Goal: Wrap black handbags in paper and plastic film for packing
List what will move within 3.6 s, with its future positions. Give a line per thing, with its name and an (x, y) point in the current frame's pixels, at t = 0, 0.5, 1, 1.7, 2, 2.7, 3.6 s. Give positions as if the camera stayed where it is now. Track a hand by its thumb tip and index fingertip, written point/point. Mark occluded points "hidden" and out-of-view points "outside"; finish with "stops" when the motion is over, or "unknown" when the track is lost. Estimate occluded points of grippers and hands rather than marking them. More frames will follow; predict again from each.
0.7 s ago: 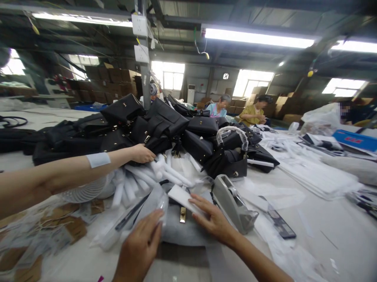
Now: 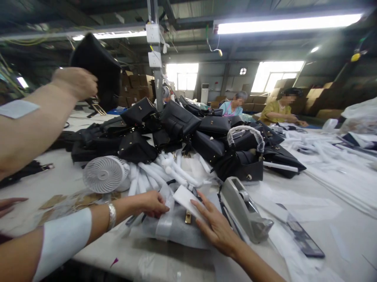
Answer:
white foam sheet: (190, 202) (188, 202) (185, 209) (183, 210) (182, 211) (178, 214) (176, 213)
left hand: (171, 210)/(164, 211) (172, 210)/(164, 211) (169, 206)/(170, 207) (167, 204)/(169, 206) (167, 205)/(169, 207) (165, 204)/(168, 208) (161, 212)/(160, 207)
right hand: (198, 221)/(192, 202) (197, 220)/(191, 203) (197, 222)/(188, 212) (194, 218)/(186, 215) (195, 229)/(181, 211) (184, 228)/(177, 213) (186, 231)/(180, 208)

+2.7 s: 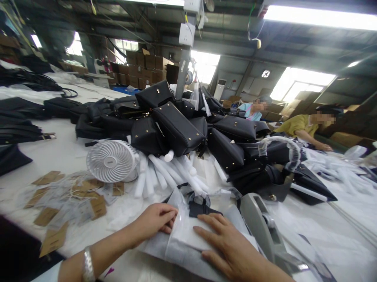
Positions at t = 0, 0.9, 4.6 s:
white foam sheet: (196, 233) (193, 231) (199, 224)
left hand: (178, 215)/(180, 219) (173, 224)/(172, 215) (213, 264)/(222, 230)
right hand: (205, 258)/(194, 230) (208, 263)/(198, 225) (241, 238)/(232, 224)

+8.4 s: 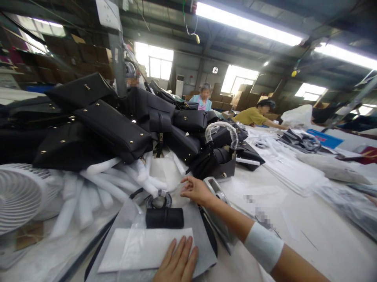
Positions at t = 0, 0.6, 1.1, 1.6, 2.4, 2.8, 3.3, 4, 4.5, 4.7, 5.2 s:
clear plastic film strip: (178, 188) (187, 195) (198, 240) (200, 247) (197, 235) (196, 233) (198, 232) (197, 231) (199, 239) (196, 234) (197, 240)
left hand: (187, 268)/(196, 251) (180, 266)/(196, 250) (181, 268)/(194, 254) (172, 274)/(193, 255) (179, 270)/(194, 253) (191, 269)/(195, 249) (188, 271)/(197, 254) (191, 274)/(199, 260) outside/(199, 264) (189, 281)/(200, 264) (193, 274)/(199, 261)
right hand: (181, 197)/(180, 185) (193, 181)/(192, 182) (214, 270)/(204, 272) outside (202, 271)/(198, 259) (203, 261)/(197, 256) (202, 266)/(198, 258) (208, 268)/(203, 267) outside (208, 247)/(196, 232) (188, 220)/(186, 212)

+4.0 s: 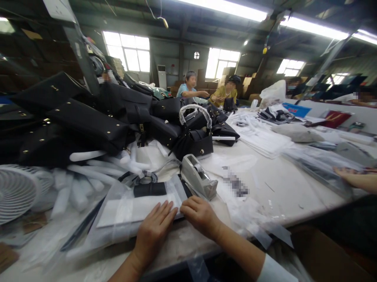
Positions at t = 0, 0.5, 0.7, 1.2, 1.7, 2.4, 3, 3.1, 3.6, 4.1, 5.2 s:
clear plastic film strip: (176, 192) (177, 197) (174, 194) (178, 199) (178, 194) (180, 200) (181, 209) (178, 203) (179, 202) (180, 203) (177, 198)
right hand: (183, 212)/(180, 213) (202, 229)/(187, 222) (183, 199)/(173, 191) (170, 188)/(169, 184) (193, 205)/(181, 200) (196, 266)/(188, 260) (185, 208)/(178, 211) (180, 199)/(175, 201) (173, 199)/(175, 191) (172, 199)/(173, 188) (206, 175)/(207, 180)

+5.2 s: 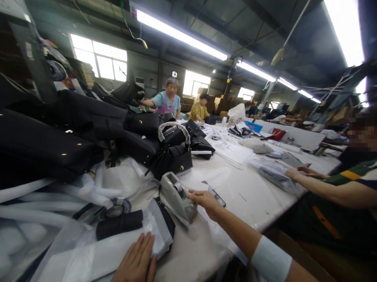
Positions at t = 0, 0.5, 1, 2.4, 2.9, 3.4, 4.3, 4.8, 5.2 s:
black handbag wrapped in paper: (109, 249) (109, 249) (109, 249) (109, 249) (109, 249) (109, 249) (109, 252) (110, 268) (116, 272)
white foam sheet: (94, 260) (94, 259) (95, 259) hidden hidden (96, 262) (100, 259) outside outside
clear plastic film strip: (154, 230) (154, 229) (153, 229) (155, 230) (157, 230) (157, 231) (154, 231) (158, 244) (157, 255)
piece of clear tape: (187, 193) (198, 213) (194, 215) (145, 222) (146, 219) (148, 221) hidden hidden hidden
right hand: (187, 195)/(187, 201) (199, 207)/(197, 213) (199, 220)/(196, 224) (147, 222)/(148, 218) (146, 221)/(149, 209) (147, 222)/(145, 207) (164, 227)/(162, 225) (171, 252)/(174, 224) (174, 261)/(173, 237)

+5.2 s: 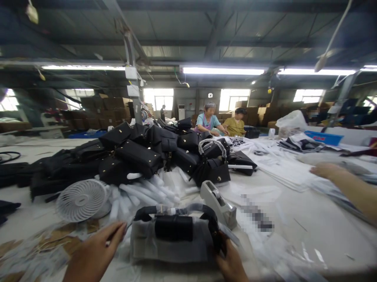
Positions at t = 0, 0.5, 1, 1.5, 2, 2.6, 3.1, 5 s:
black handbag wrapped in paper: (174, 239) (177, 239) (175, 230) (172, 229) (166, 232) (168, 239) (167, 240) (206, 195)
white foam sheet: (170, 250) (172, 250) hidden hidden hidden (159, 254) (163, 252) (209, 209)
clear plastic film strip: (200, 239) (199, 239) (200, 230) (192, 229) (189, 231) (194, 239) (195, 240) (265, 195)
left hand: (131, 229)/(131, 226) (175, 209)/(172, 206) (160, 197)/(160, 185) (155, 199)/(151, 187) (155, 193)/(154, 190) (152, 205)/(152, 199) (166, 192)/(165, 185) unknown

